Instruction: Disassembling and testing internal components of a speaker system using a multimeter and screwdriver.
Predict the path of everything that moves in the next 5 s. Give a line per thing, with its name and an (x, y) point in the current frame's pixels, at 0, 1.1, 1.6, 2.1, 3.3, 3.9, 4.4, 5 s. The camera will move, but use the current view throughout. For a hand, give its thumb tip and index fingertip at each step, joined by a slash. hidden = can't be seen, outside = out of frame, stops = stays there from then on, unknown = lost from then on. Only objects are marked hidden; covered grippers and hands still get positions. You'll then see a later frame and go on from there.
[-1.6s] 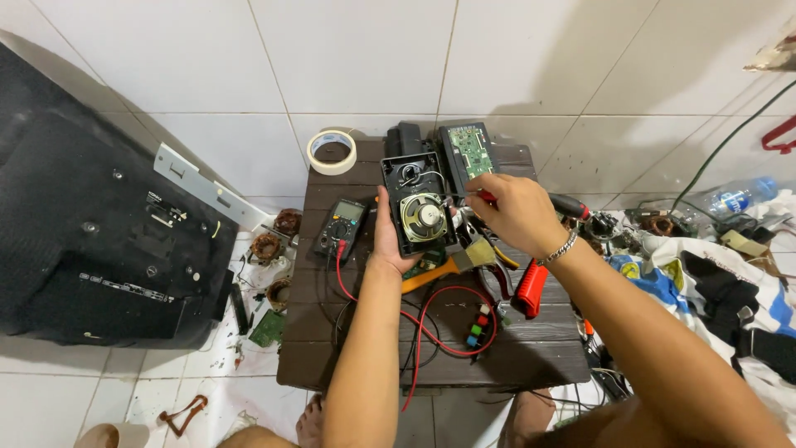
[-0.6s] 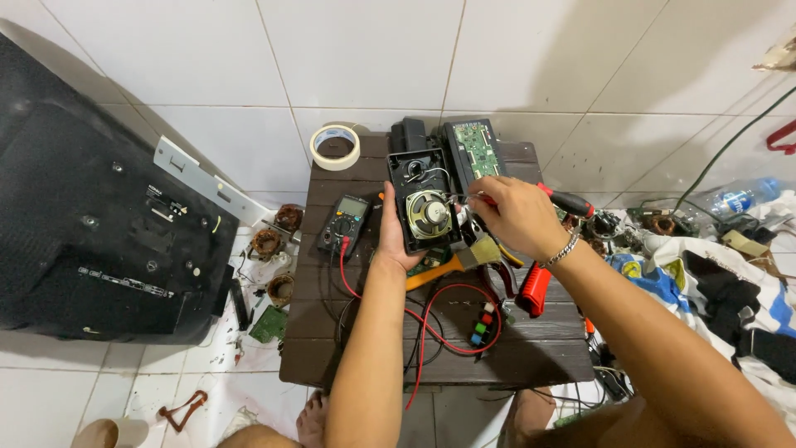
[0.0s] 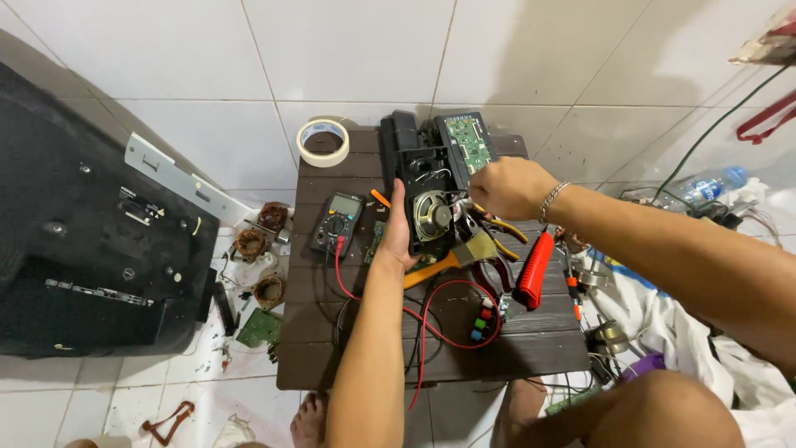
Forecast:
small red-handled screwdriver: (471, 192) (459, 190) (469, 199) (454, 188) (468, 197) (470, 190) (456, 190) (466, 193)
right hand: (480, 195)/(486, 201) (472, 197)/(474, 193) (469, 191)/(475, 215) (464, 181)/(473, 187) (479, 195)/(490, 196) (465, 192)/(467, 202) (467, 194)/(471, 191) (470, 190)/(478, 210)

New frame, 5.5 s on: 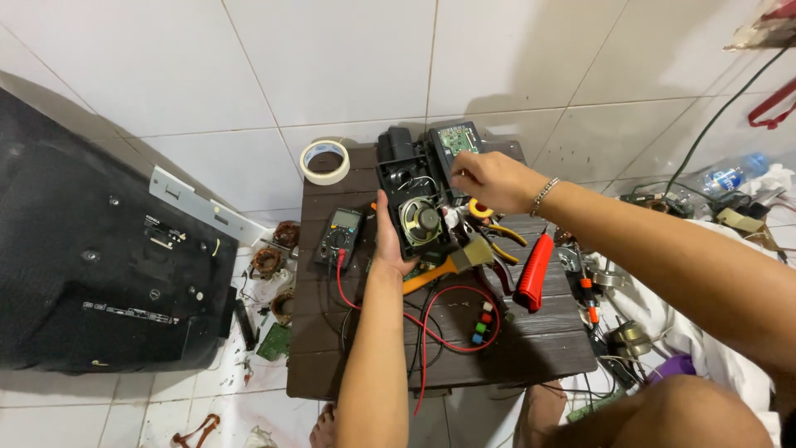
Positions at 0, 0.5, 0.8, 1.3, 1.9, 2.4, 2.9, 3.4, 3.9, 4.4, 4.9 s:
small red-handled screwdriver: (458, 189) (469, 197) (465, 193) (467, 198) (452, 192) (471, 185) (469, 181) (475, 176) (471, 194) (469, 180) (471, 172)
right hand: (457, 189)/(460, 178) (470, 190)/(489, 199) (462, 191)/(475, 186) (467, 185)/(475, 207) (455, 188)/(462, 183) (464, 162)/(473, 180) (457, 181)/(459, 171) (466, 182)/(467, 174) (466, 176)/(476, 195) (456, 192)/(459, 178) (463, 181)/(465, 171)

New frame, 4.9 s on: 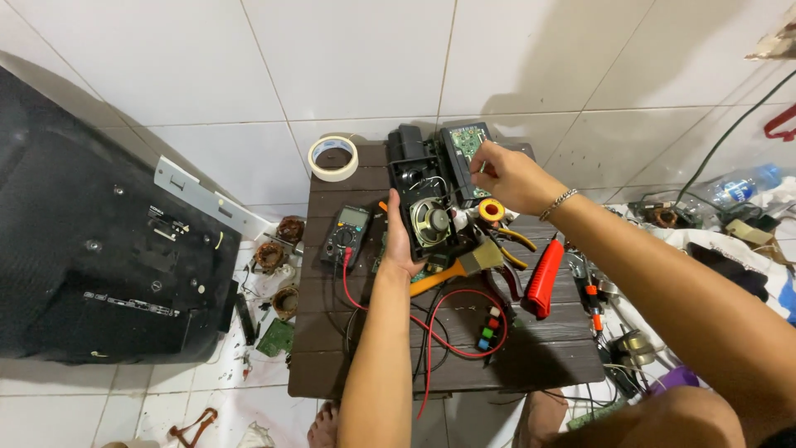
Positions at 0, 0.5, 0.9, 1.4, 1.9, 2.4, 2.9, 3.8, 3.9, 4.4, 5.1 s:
small red-handled screwdriver: (483, 173) (482, 173) (480, 193) (475, 195) (469, 193) (491, 172) (490, 174) (484, 177) (479, 179) (518, 186) (519, 184)
right hand: (474, 182)/(477, 171) (476, 182)/(476, 168) (481, 187)/(494, 203) (474, 193)/(490, 186) (473, 195)/(475, 190) (480, 174)/(486, 167) (479, 180)/(481, 166) (481, 174)/(484, 176) (484, 181)/(481, 177) (451, 193)/(457, 192) (454, 192)/(458, 196)

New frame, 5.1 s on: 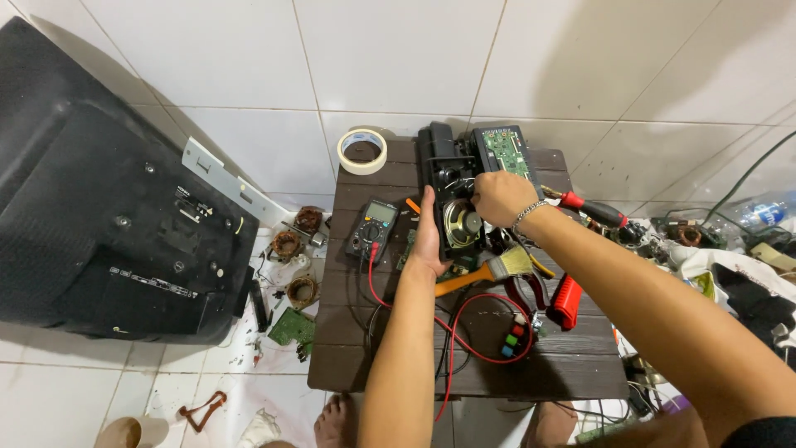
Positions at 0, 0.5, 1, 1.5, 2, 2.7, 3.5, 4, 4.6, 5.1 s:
black plastic speaker housing: (455, 203) (458, 204) (458, 204) (459, 202) (459, 203) (457, 202) (458, 203) (455, 202) (438, 216) (452, 201)
small red-handled screwdriver: (550, 194) (548, 198) (550, 198) hidden hidden hidden hidden hidden (423, 131) (481, 171)
right hand: (482, 197)/(484, 202) (478, 198)/(483, 200) (477, 202)/(484, 202) (475, 201)/(485, 204) (476, 202)/(483, 205) (476, 204)/(483, 203) (479, 205)/(483, 205) (479, 197)/(483, 194) (368, 134)/(370, 133) (474, 228)/(475, 211)

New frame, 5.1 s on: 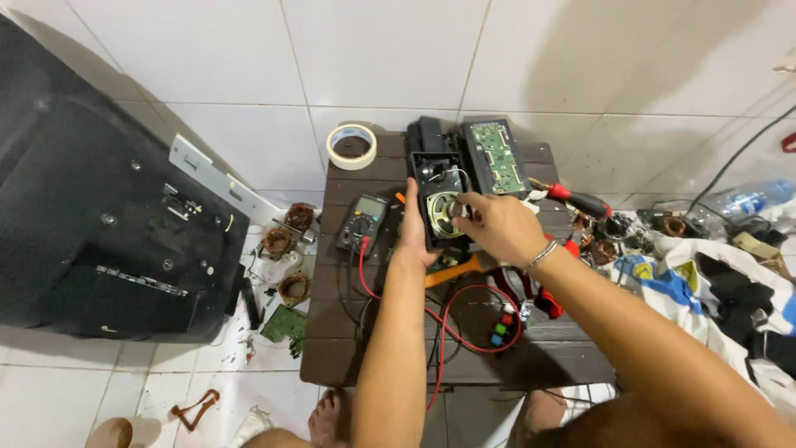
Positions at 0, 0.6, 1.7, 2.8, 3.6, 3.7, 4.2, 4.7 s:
round metal speaker driver: (446, 214) (533, 162) (465, 175) (444, 196) (469, 212) (472, 214) (459, 219) (461, 223)
small red-handled screwdriver: (468, 165) (570, 236) (533, 258) (481, 213) stops
red utility knife: (553, 292) (553, 292) (553, 292) (553, 292) (573, 267) (570, 249) (520, 219) (541, 228)
left hand: (411, 177)/(450, 185) (405, 184)/(448, 194) (450, 159)/(453, 158) (415, 170)/(426, 180) (449, 180)/(454, 197) (454, 182)/(458, 198) (439, 169)/(457, 191) (442, 169)/(452, 208)
right hand: (461, 222)/(462, 205) (538, 163)/(541, 156) (528, 177)/(512, 183) (545, 231)/(554, 217) (559, 237)/(548, 228) (548, 234)/(543, 223) (499, 214)/(503, 215) (486, 211)/(487, 205)

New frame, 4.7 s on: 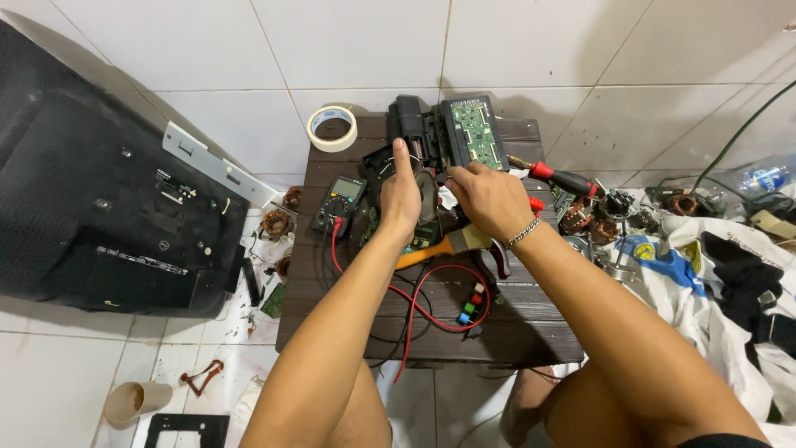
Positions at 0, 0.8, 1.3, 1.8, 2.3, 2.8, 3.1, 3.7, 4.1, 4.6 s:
round metal speaker driver: (424, 195) (421, 187) (418, 186) (422, 186) (418, 185) (397, 177) (390, 175) (385, 170) (410, 173) (431, 182)
red utility knife: (504, 199) (497, 208) (501, 210) (484, 205) (485, 200) (493, 203) (508, 208) (512, 222) (512, 222) hidden
orange-handled paintbrush: (444, 246) (444, 246) (444, 246) (444, 246) (444, 246) (444, 246) (444, 246) (436, 245) (506, 168) (478, 173)
left hand: (397, 142)/(421, 182) (396, 141)/(421, 173) (387, 143)/(405, 165) (401, 136)/(415, 156) (386, 135)/(419, 157) (342, 149)/(387, 156) (351, 146)/(380, 152) (349, 144)/(372, 142) (374, 140)/(405, 150) (416, 149)/(426, 166)
right hand: (452, 184)/(455, 178) (448, 192)/(459, 196) (457, 193)/(465, 193) (453, 196)/(457, 197) (461, 199)/(465, 196) (472, 198)/(471, 192) (469, 205)/(470, 195) (445, 244)/(449, 235) (476, 168)/(495, 158) (464, 183)/(465, 172)

